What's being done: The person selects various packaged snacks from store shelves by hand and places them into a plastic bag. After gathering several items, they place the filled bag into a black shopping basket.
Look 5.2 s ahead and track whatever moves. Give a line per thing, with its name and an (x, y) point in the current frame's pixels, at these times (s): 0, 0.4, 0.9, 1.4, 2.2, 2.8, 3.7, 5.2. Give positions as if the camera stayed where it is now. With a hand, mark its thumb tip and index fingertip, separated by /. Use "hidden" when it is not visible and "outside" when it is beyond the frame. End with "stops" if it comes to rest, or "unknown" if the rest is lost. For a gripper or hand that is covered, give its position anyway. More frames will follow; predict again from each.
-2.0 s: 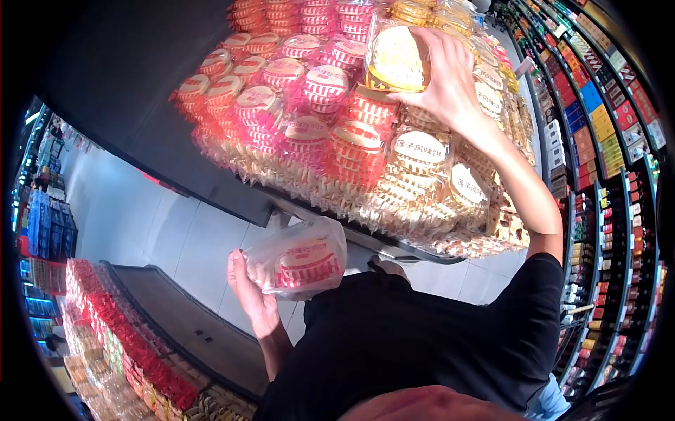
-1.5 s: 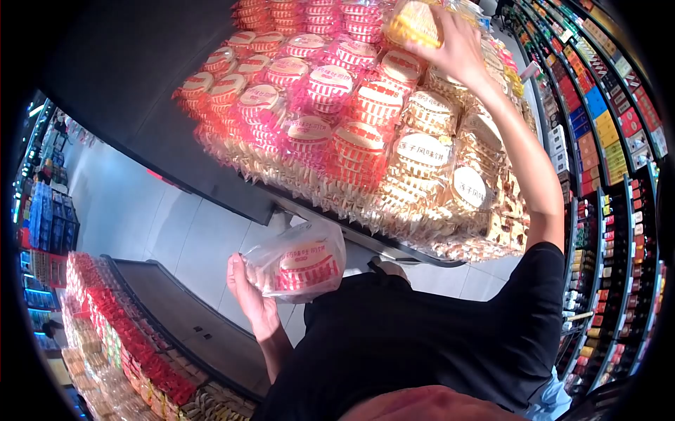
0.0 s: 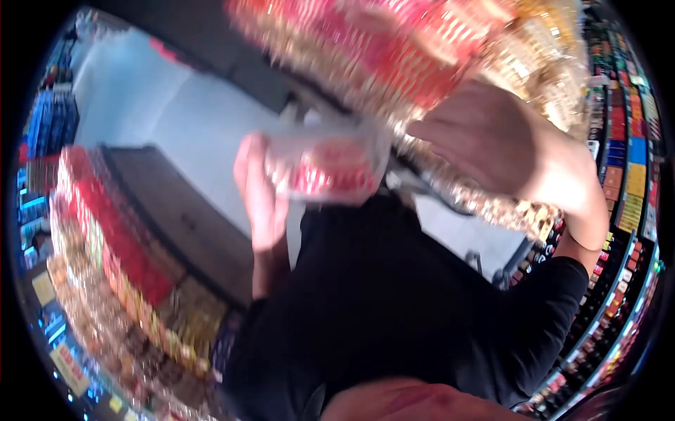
clear plastic bag: (327, 161) (320, 155) (329, 166) (302, 168) (299, 172) (307, 162) (316, 159) (319, 171)
pink striped pastry packet: (333, 168) (325, 168) (333, 170) (350, 162) (360, 16) (358, 9) hidden hidden
pink striped pastry packet: hidden hidden hidden (307, 176) (301, 177) (308, 171) (379, 46) (375, 6)
left hand: (256, 139)/(267, 147) (259, 122)/(272, 132) (271, 131)/(281, 145) (248, 139)/(259, 148) (234, 151)/(244, 159) (250, 141)/(259, 150) (248, 139)/(259, 146) (260, 148)/(269, 154)
right hand: (447, 147)/(428, 128) (349, 199)/(344, 160) (344, 191)/(343, 144) (358, 200)/(333, 138) (354, 30)/outside (308, 196)/(306, 155) (386, 84)/(399, 16) (314, 196)/(315, 152)

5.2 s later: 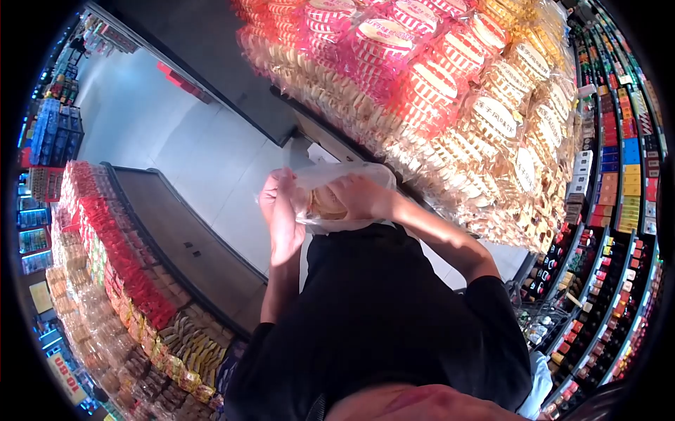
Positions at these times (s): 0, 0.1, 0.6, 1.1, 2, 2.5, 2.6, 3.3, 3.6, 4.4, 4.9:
clear plastic bag: (340, 195) (340, 197) (337, 200) (359, 203) (374, 226) (386, 221) (391, 223) (421, 213) (413, 207) (380, 208) (385, 213)
beige striped pastry packet: (329, 201) (330, 201) (344, 204) (397, 154) (357, 179) (398, 169) (408, 172) (534, 163) (534, 161) hidden hidden
beige striped pastry packet: hidden hidden hidden (348, 210) (368, 222) (388, 217) (395, 222) (414, 215) (404, 208) (368, 215) (530, 137)
left hand: (284, 172)/(292, 179) (286, 173)/(295, 179) (287, 172)/(296, 181) (302, 167)/(313, 170) (330, 181)/(339, 174) (370, 175)/(374, 176) (384, 184)/(385, 173) (388, 174)/(389, 162) (377, 166)/(378, 153) (349, 180)/(345, 161) (341, 176)/(338, 161)
right hand: (329, 221)/(329, 179) (329, 223)/(329, 179) (354, 211)/(348, 195) (405, 193)/(400, 132) (384, 191)/(373, 173) (404, 216)/(436, 155) (413, 212)/(449, 156) (526, 192)/(546, 155) (533, 184)/(556, 156) (380, 237)/(369, 204) (519, 165)/(543, 126)

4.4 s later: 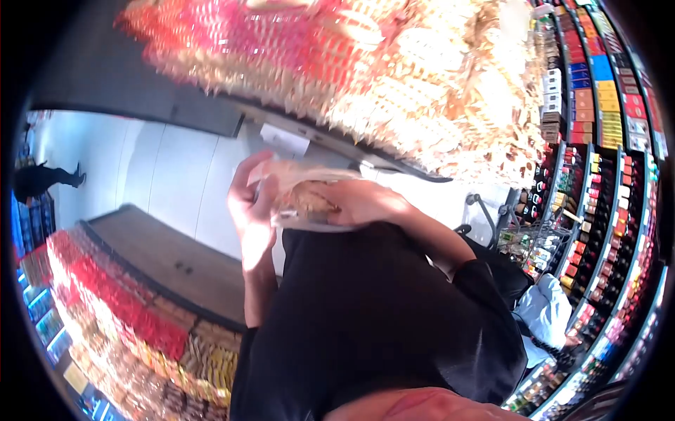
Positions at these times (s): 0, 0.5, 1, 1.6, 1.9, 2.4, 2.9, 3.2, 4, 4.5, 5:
clear plastic bag: (316, 195) (325, 198) (321, 203) (323, 207) (308, 203) (294, 211) (304, 194) (301, 201) (315, 221) (312, 214) (314, 200)
beige striped pastry packet: (313, 200) (476, 71) (476, 39) (456, 3) hidden hidden hidden hidden hidden hidden hidden
red striped pastry packet: hidden hidden hidden hidden hidden hidden (288, 195) (309, 190) (302, 157) (296, 153) (352, 18)
small brown wrapped snack: hidden (310, 201) (309, 206) (307, 209) (286, 207) hidden hidden hidden (290, 215) (294, 209) (298, 204)
left hand: (271, 177)/(264, 155) (262, 175)/(258, 159) (261, 182)/(256, 163) (260, 181)/(254, 161) (257, 184)/(252, 161) (260, 188)/(254, 164) (257, 186)/(252, 170) (246, 175)/(245, 162) (251, 197)/(273, 168) (274, 175)/(284, 174) (258, 177)/(265, 163)
right hand: (332, 221)/(311, 188) (468, 110)/(492, 53) (477, 72)/(502, 30) (437, 10)/outside (342, 177)/(325, 165) (276, 211)/(268, 197) (283, 210)/(289, 196) (344, 196)/(329, 172) (325, 167)/(320, 128) (301, 196)/(305, 120) (347, 44)/outside

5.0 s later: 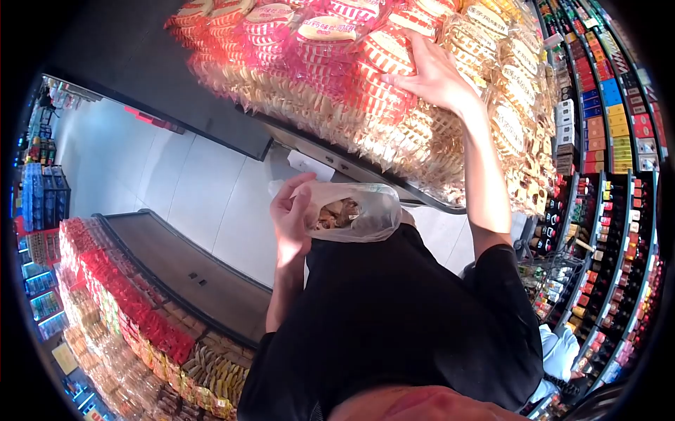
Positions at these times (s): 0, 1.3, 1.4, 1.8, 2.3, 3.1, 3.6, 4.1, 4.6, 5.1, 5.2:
clear plastic bag: (352, 212) (327, 211) (321, 219) (329, 205) (334, 212) (334, 223) (330, 229) (303, 229) (259, 228) (249, 223) (251, 222)
orange-red striped pastry packet: hidden hidden hidden (321, 211) (358, 155) (316, 166) (299, 169) (260, 164) outside outside outside
small brown wrapped snack: (337, 215) hidden hidden hidden (317, 211) (317, 222) (313, 225) (283, 228) (249, 233) (239, 230) (240, 228)
left hand: (304, 186)/(310, 175) (300, 198)/(297, 176) (290, 201)/(284, 181) (291, 198)/(294, 186) (297, 189)/(305, 179) (276, 197)/(300, 187) (289, 202)/(296, 219) (267, 207)/(275, 196) (224, 222)/(231, 211) (212, 224)/(219, 214) (211, 220)/(218, 209)
right hand: (388, 77)/(404, 35) (305, 220)/(292, 224) (295, 228)/(286, 232) (339, 214)/(323, 205) (382, 156)/(376, 163) (357, 170)/(328, 169) (342, 163)/(346, 126) (273, 185)/(275, 146) outside outside outside

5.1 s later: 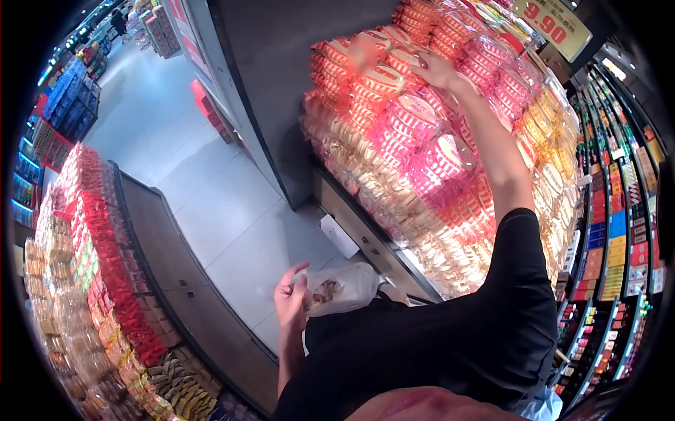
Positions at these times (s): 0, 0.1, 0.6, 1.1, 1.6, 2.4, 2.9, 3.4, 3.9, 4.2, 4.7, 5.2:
clear plastic bag: (341, 288) (343, 288) (360, 282) (417, 339) (464, 396) (527, 382) (543, 368) (561, 349) (558, 324) (557, 315) (565, 293) (585, 274)
small square cake packet with brown spots: hidden hidden hidden hidden hidden (545, 382) (556, 361) (577, 329) (561, 280) (561, 282) (567, 282) hidden
small brown wrapped snack: (327, 290) (329, 289) (342, 285) (411, 333) hidden hidden hidden (561, 346) hidden hidden hidden (583, 279)
left hand: (304, 275)/(307, 266) (304, 271)/(307, 261) (338, 261)/(337, 248) (417, 318)/(417, 298) (468, 382)/(475, 371) (536, 376)/(535, 374) (552, 358)/(548, 357) (565, 334)/(564, 332) (565, 312)/(564, 314) (562, 306)/(561, 307) (568, 284)/(565, 283) (583, 274)/(580, 268)
right hand: (410, 68)/(417, 53) (410, 66)/(419, 50) (367, 292)/(366, 295) (401, 327)/(394, 318) (417, 364)/(413, 359) (537, 385)/(550, 378) (553, 367)/(564, 355) (573, 337)/(580, 327) (558, 287)/(564, 275) (558, 290)/(562, 275) (566, 287)/(569, 277) (569, 279)/(564, 282)

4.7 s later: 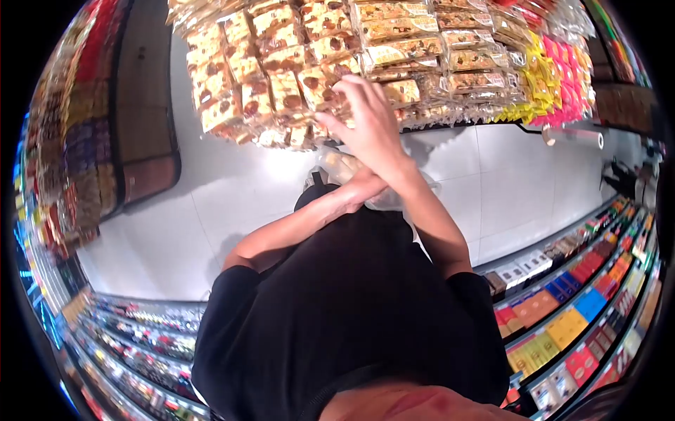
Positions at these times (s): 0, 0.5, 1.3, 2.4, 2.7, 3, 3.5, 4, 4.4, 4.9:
clear plastic bag: (385, 192) (461, 198) (450, 199) (447, 187) (466, 206) (465, 209) (465, 205) (454, 201) (443, 199) (440, 203)
long yellow nut bar packet: hidden hidden (426, 189) (481, 174) (487, 178) (488, 179) (485, 174) (470, 160) (459, 158) (461, 162)
small brown wrapped snack: hidden (446, 199) hidden (432, 180) (458, 193) (459, 195) (458, 191) (444, 190) (433, 191) (430, 194)
left hand: (400, 173)/(404, 173) (447, 177)/(451, 160) (450, 177)/(449, 157) (421, 150)/(425, 140) (447, 174)/(444, 163) (440, 170)/(433, 183) (436, 162)/(430, 175) (423, 160)/(423, 172) (402, 161)/(404, 170) (400, 164)/(403, 160)
right hand: (325, 110)/(339, 85) (435, 194)/(421, 189) (439, 183)/(432, 174) (499, 193)/(499, 169) (505, 199)/(508, 169) (508, 205)/(521, 171) (507, 200)/(517, 167) (498, 179)/(497, 148) (494, 176)/(496, 145) (496, 184)/(499, 153)

